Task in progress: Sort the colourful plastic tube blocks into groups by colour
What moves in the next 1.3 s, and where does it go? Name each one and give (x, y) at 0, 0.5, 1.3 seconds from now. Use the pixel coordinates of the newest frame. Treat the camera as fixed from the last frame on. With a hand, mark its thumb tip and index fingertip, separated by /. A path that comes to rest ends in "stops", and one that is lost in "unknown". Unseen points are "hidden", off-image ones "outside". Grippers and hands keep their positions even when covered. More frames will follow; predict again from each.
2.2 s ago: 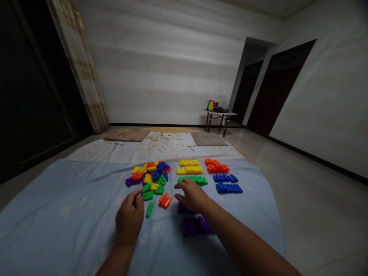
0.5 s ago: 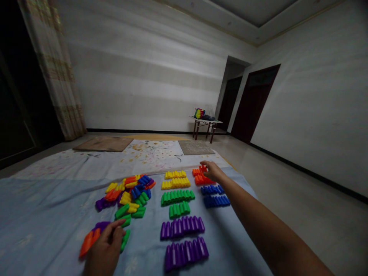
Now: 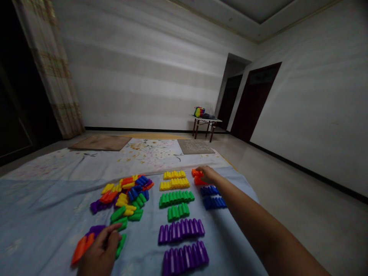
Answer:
left hand: (119, 230)/(119, 228) (120, 231)/(121, 228) (122, 236)/(128, 225)
right hand: (201, 179)/(196, 171) (201, 180)/(196, 174) (202, 203)/(198, 199)

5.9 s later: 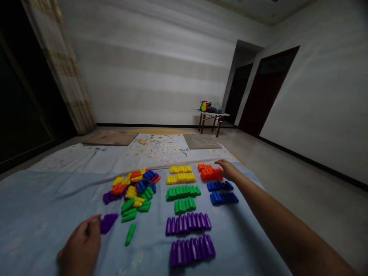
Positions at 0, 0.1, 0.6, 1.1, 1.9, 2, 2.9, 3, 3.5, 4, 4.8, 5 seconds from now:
purple tube block: (108, 222) (108, 222) (108, 222) (105, 232) outside (111, 271) (199, 242) (199, 243) (175, 225) (171, 226) (174, 227) (173, 230)
right hand: (221, 172)/(213, 165) (213, 172)/(207, 166) (141, 223)/(133, 218) (106, 239)/(112, 226) outside/(109, 266) outside/(110, 258) (205, 259)/(194, 230) (205, 261)/(193, 232) (176, 235)/(172, 213) (172, 238)/(168, 215) (177, 241)/(171, 218) (168, 235)/(164, 215)

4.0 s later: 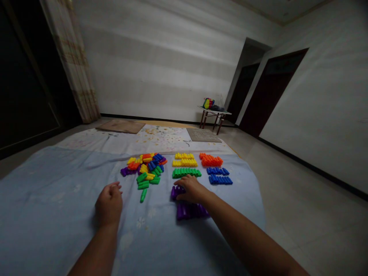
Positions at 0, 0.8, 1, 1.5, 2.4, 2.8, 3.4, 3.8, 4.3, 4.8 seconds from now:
green double tube block: (143, 185) (143, 185) (143, 185) (142, 186) (144, 196) (204, 178) (217, 192) (215, 191) (199, 172) (177, 170)
right hand: (178, 201)/(174, 186) (181, 203)/(177, 188) (175, 197)/(172, 184) (151, 193)/(140, 189) (150, 197)/(144, 193) (202, 182)/(197, 174) (221, 199)/(214, 188) (219, 197)/(212, 187) (203, 177)/(198, 169) (183, 171)/(178, 162)

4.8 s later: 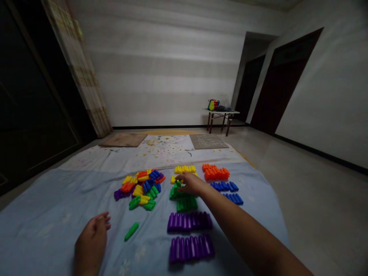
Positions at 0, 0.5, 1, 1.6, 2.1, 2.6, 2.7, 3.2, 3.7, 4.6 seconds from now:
green single tube block: (132, 231) (132, 231) (132, 231) (141, 217) (191, 184) (181, 188) (184, 189) hidden hidden hidden
green double tube block: (149, 205) (149, 205) (149, 205) (149, 205) (149, 205) (149, 205) (149, 205) (149, 205) (152, 204) (142, 219)
left hand: (103, 217)/(108, 215) (102, 218)/(108, 216) (99, 221)/(107, 216) (99, 221)/(107, 216) (101, 220)/(107, 216) (100, 220)/(107, 217) (100, 220)/(107, 217) (120, 220)/(124, 214) (150, 209)/(154, 200) (140, 214)/(140, 211)
right hand: (180, 191)/(176, 180) (178, 195)/(174, 180) (147, 240)/(143, 225) (147, 223)/(141, 214) (192, 186)/(191, 180) (182, 185)/(181, 183) (184, 185)/(183, 184) (203, 195)/(200, 195) stops

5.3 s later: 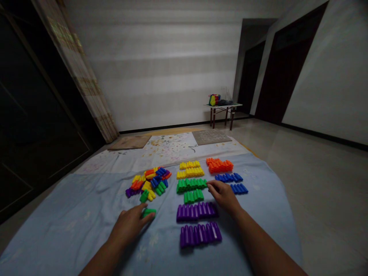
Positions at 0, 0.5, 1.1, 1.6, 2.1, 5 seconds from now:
green double tube block: (149, 213) (148, 213) (162, 194) (191, 179) (191, 181) hidden
left hand: (152, 213)/(148, 205) (150, 218)/(151, 205) (165, 200)/(162, 192) (194, 184)/(191, 177) (193, 185)/(191, 178) (170, 204)/(173, 213)
right hand: (209, 186)/(205, 186) (214, 182)/(210, 182) (215, 193)/(212, 196) (219, 194)/(215, 197) (218, 195)/(215, 197) (217, 197)/(218, 204)

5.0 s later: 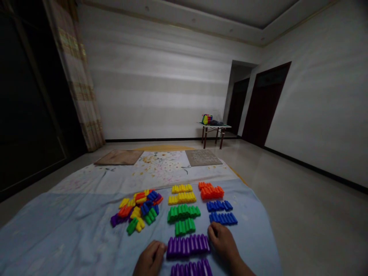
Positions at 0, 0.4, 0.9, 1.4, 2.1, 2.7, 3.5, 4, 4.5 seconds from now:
bunch of mixed-colour tube blocks: (149, 207) (154, 208) (153, 209) (146, 227) (142, 248) stops
bunch of orange tube blocks: hidden hidden hidden (154, 199) (158, 201) (151, 221) stops
left hand: (165, 238)/(167, 249) (162, 198)/(160, 191) (159, 200)/(157, 196) (152, 221)/(153, 213) (160, 199)/(158, 193) (154, 219)/(152, 214) unknown

